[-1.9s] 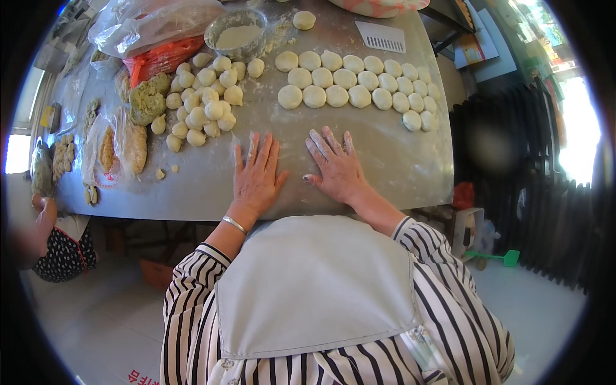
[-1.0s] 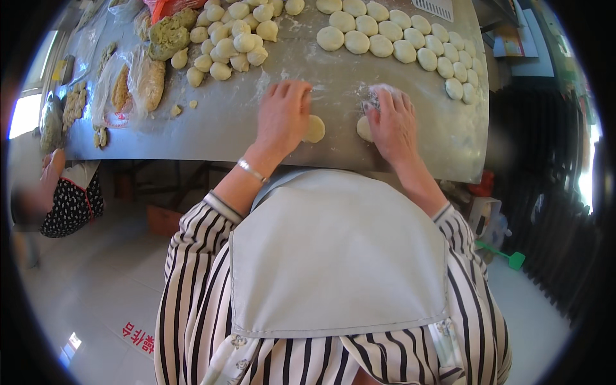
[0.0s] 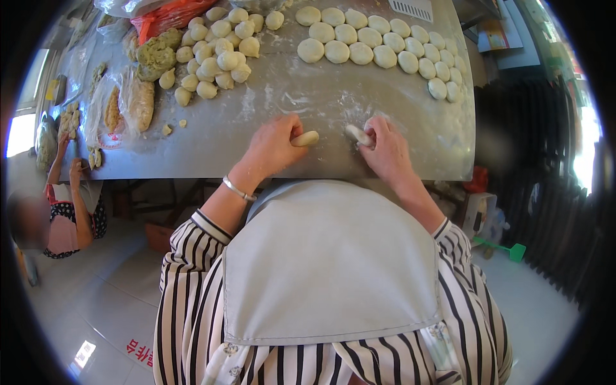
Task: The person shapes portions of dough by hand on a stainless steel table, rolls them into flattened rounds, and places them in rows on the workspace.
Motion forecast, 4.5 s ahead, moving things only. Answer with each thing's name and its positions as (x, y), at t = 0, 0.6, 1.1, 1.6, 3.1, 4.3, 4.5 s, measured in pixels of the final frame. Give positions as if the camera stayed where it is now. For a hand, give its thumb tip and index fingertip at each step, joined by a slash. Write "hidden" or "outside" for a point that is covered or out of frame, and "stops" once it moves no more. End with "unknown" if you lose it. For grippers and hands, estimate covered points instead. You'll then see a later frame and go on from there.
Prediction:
white dough round: (305, 140) (319, 132) (419, 84) stops
white dough round: (359, 135) (362, 134) (461, 109) (460, 97) (464, 94) stops
left hand: (302, 153)/(295, 132) (321, 148)/(314, 115) (407, 103)/(404, 78) (401, 100)/(400, 80) (221, 69)/(221, 56) (297, 131)/(287, 100) (293, 133)/(284, 102)
right hand: (360, 152)/(365, 126) (366, 148)/(362, 118) (456, 121)/(466, 104) (459, 111)/(464, 91) (315, 89)/(323, 70) (322, 142)/(327, 106) (317, 143)/(322, 107)

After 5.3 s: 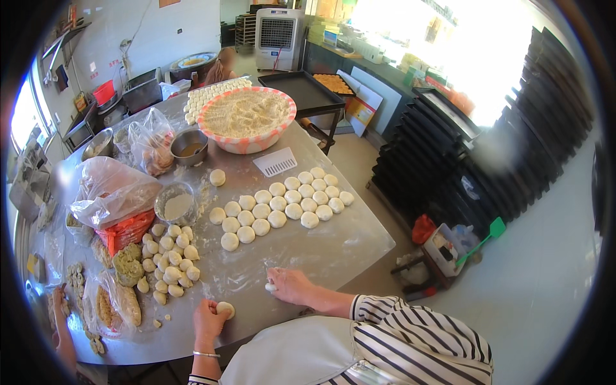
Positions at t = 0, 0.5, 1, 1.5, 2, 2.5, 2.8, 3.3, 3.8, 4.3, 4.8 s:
white dough round: (224, 310) (229, 310) (234, 309) (239, 309) (245, 292) (253, 284) (280, 236) stops
white dough round: (271, 287) (272, 289) (273, 290) (274, 292) (276, 278) (288, 256) (296, 228) stops
left hand: (231, 316)/(217, 308) (237, 289)/(229, 279) (238, 286)/(229, 270) (240, 314)/(230, 305) (250, 312)/(229, 290) (262, 290)/(246, 275) (281, 252)/(268, 237) (282, 247)/(273, 235) (248, 281)/(241, 270) (172, 243)/(167, 233) (182, 240)/(175, 228)
right hand: (272, 291)/(272, 279) (254, 280)/(253, 267) (254, 281)/(248, 266) (279, 293)/(278, 280) (296, 290)/(279, 265) (295, 267)/(288, 248) (306, 241)/(309, 227) (308, 239)/(309, 228) (292, 259)/(286, 236) (216, 252)/(205, 240) (199, 246)/(190, 235)

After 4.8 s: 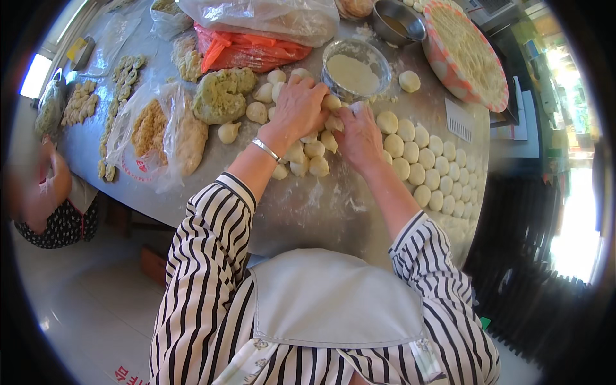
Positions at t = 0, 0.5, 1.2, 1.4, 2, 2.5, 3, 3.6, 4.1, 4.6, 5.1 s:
white dough round: hidden (284, 127) (307, 204) (309, 204) (317, 218) (315, 215) (313, 212) (332, 235) (331, 232) (330, 230) (349, 224)
white dough round: hidden (338, 124) (377, 191) (362, 200) (369, 232) (370, 233) (370, 235) (371, 242) (365, 245) (370, 241) (378, 223)
left hand: (322, 109)/(323, 90) (289, 132)/(290, 116) (317, 211)/(311, 196) (318, 208)/(314, 196) (325, 216)/(323, 211) (331, 221)/(337, 190) (317, 218)/(313, 192) (340, 209)/(343, 197) unknown
right hand: (338, 132)/(338, 113) (343, 130)/(341, 112) (363, 193)/(370, 184) (348, 202)/(361, 189) (358, 234)/(368, 225) (341, 238)/(354, 205) (368, 232)/(379, 210) (372, 221)/(383, 207) (363, 213)/(370, 193) (378, 238)/(383, 228) (378, 247)/(393, 223)

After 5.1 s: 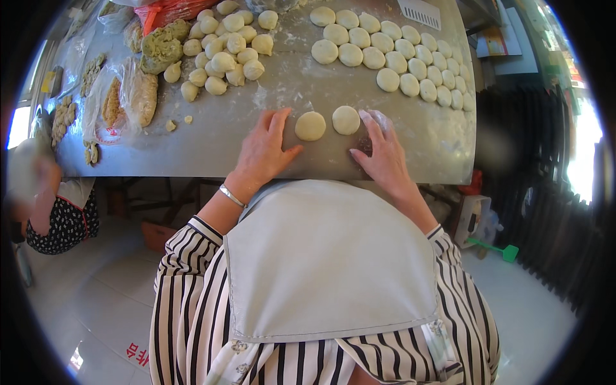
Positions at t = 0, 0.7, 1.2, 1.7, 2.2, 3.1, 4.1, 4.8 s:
white dough round: (310, 126) (337, 75) stops
white dough round: (346, 120) (365, 82) (366, 76) stops
white dough round: hidden hidden (225, 65) (228, 65) (244, 108) (274, 130) (264, 128) (276, 136)
white dough round: (253, 69) (253, 69) (253, 69) (258, 79) (295, 88) hidden hidden (332, 150)
left hand: (297, 148)/(291, 113) (333, 93)/(321, 71) (289, 99)/(286, 83) (231, 78)/(220, 56) (255, 116)/(244, 96) (281, 132)/(276, 119) (267, 132)/(262, 104) (298, 113)/(298, 96)
right hand: (355, 150)/(362, 116) (360, 105)/(364, 101) (345, 106)/(347, 94) (266, 90)/(264, 66) (292, 102)/(298, 79) (328, 135)/(335, 128) (326, 138)/(330, 113) (322, 123)/(326, 105)

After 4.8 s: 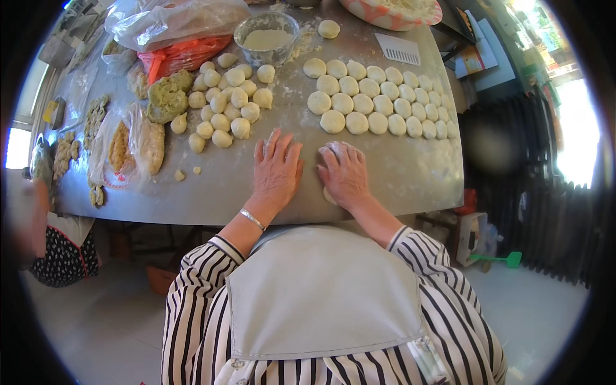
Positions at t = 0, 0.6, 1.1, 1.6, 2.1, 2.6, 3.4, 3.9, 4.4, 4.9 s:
white dough round: (279, 186) (289, 192) (291, 183) (292, 172) (380, 167) (434, 149) stops
white dough round: (332, 194) (329, 196) (335, 190) (333, 188) (427, 169) (448, 147) stops
white dough round: hidden hidden hidden hidden hidden hidden hidden (238, 126) (283, 122) (293, 153)
left hand: (298, 163)/(297, 147) (297, 155)/(297, 138) (287, 190)/(284, 172) (287, 192)/(279, 162) (372, 181)/(373, 158) (422, 164)/(421, 145) (378, 158)/(377, 146) (247, 131)/(241, 119) (246, 115)/(238, 96) (244, 134)/(253, 137)
right hand: (320, 170)/(323, 154) (319, 167)/(317, 149) (338, 199)/(340, 176) (335, 203)/(323, 177) (415, 182)/(426, 161) (439, 163)/(451, 150) (433, 175)/(435, 169) (305, 121)/(296, 102) (284, 129)/(283, 108) (284, 161)/(292, 146)

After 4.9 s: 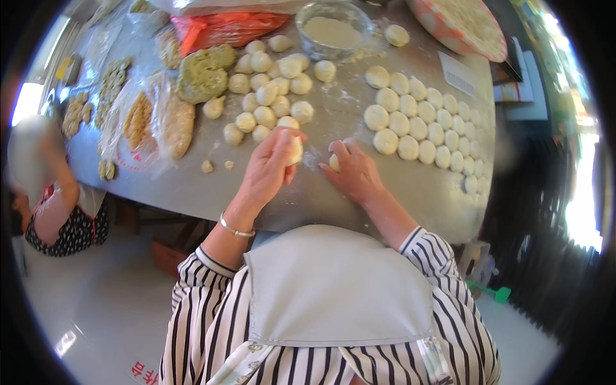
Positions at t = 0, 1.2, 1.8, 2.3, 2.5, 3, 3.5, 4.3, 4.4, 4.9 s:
white dough round: (294, 150) hidden (323, 180) (337, 201) (337, 200) (338, 203) (335, 195) (339, 196) (332, 188) (340, 187)
white dough round: (336, 162) hidden hidden (384, 213) (383, 214) (376, 219) (381, 213) (378, 216) (391, 204) (414, 197)
left hand: (294, 139)/(302, 143) (336, 192)/(339, 159) (327, 171)/(321, 144) (336, 201)/(332, 190) (340, 175)/(342, 163) (353, 171)/(363, 158) (333, 190)/(327, 173) (333, 207)/(333, 189) (321, 204)/(324, 186) (338, 198)/(326, 178)
right hand: (325, 169)/(335, 153) (357, 209)/(369, 178) (379, 197)/(386, 170) (379, 219)/(386, 203) (384, 193)/(393, 177) (368, 186)/(372, 169) (389, 210)/(392, 196) (384, 233)/(376, 203) (390, 223)/(392, 192) (412, 210)/(421, 185)

